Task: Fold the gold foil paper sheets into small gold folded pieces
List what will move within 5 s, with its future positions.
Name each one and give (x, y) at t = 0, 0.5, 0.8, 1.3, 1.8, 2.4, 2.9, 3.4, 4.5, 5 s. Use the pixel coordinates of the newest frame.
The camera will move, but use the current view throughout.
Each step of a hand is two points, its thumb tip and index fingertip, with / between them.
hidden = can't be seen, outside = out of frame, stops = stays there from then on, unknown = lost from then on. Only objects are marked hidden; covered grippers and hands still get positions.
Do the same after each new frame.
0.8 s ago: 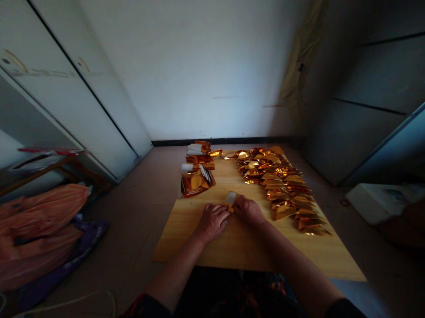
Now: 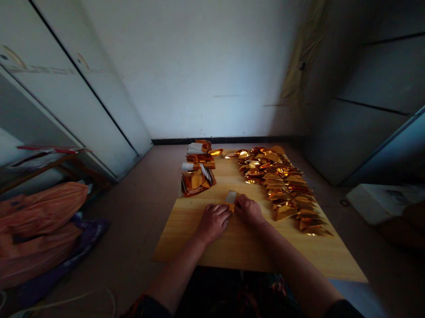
left hand: (227, 219)/(234, 213) (228, 220)/(234, 214) (228, 220)/(234, 214) (228, 219)/(234, 214) (231, 211)/(229, 212) (225, 211)/(233, 209) (224, 205)/(227, 205) (225, 214)/(230, 206) (226, 211)/(229, 206) (227, 210)/(229, 207)
right hand: (237, 206)/(237, 206) (235, 209)/(236, 206) (240, 208)/(236, 205) (238, 209)/(237, 205) (242, 208)/(237, 205) (239, 208)/(236, 205) (236, 217)/(233, 217) (235, 215)/(235, 216) (237, 209)/(236, 212) (237, 211)/(234, 212)

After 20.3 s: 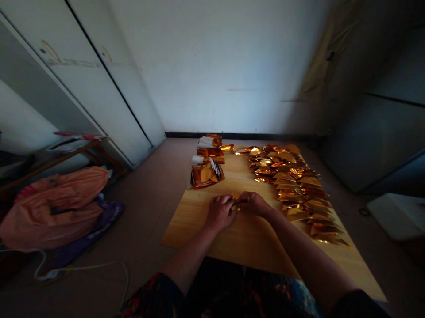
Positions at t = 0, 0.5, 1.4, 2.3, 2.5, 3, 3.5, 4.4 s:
right hand: (239, 205)/(237, 205) (240, 206)/(239, 205) (242, 212)/(238, 214) (240, 207)/(237, 205) (242, 207)/(239, 204) (241, 206)/(238, 204) (241, 207)/(238, 206) (239, 207)/(240, 207)

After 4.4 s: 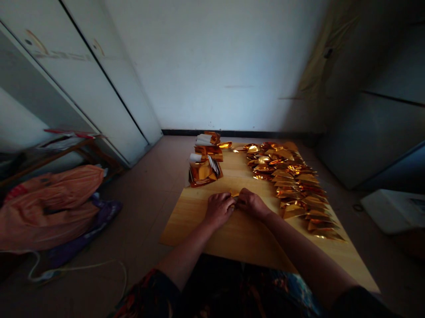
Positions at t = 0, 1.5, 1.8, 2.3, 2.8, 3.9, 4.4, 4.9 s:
left hand: (233, 208)/(236, 203) (232, 208)/(236, 205) (232, 208)/(236, 205) (234, 209)/(239, 205) (235, 206)/(240, 202) (237, 200)/(237, 201) (234, 204)/(239, 201) (237, 199)/(242, 199)
right hand: (238, 204)/(238, 205) (239, 205)/(241, 203) (239, 206)/(241, 202) (243, 204)/(243, 204) (245, 200)/(245, 201) (244, 205)/(245, 204) (246, 203)/(246, 206) (249, 202)/(248, 205)

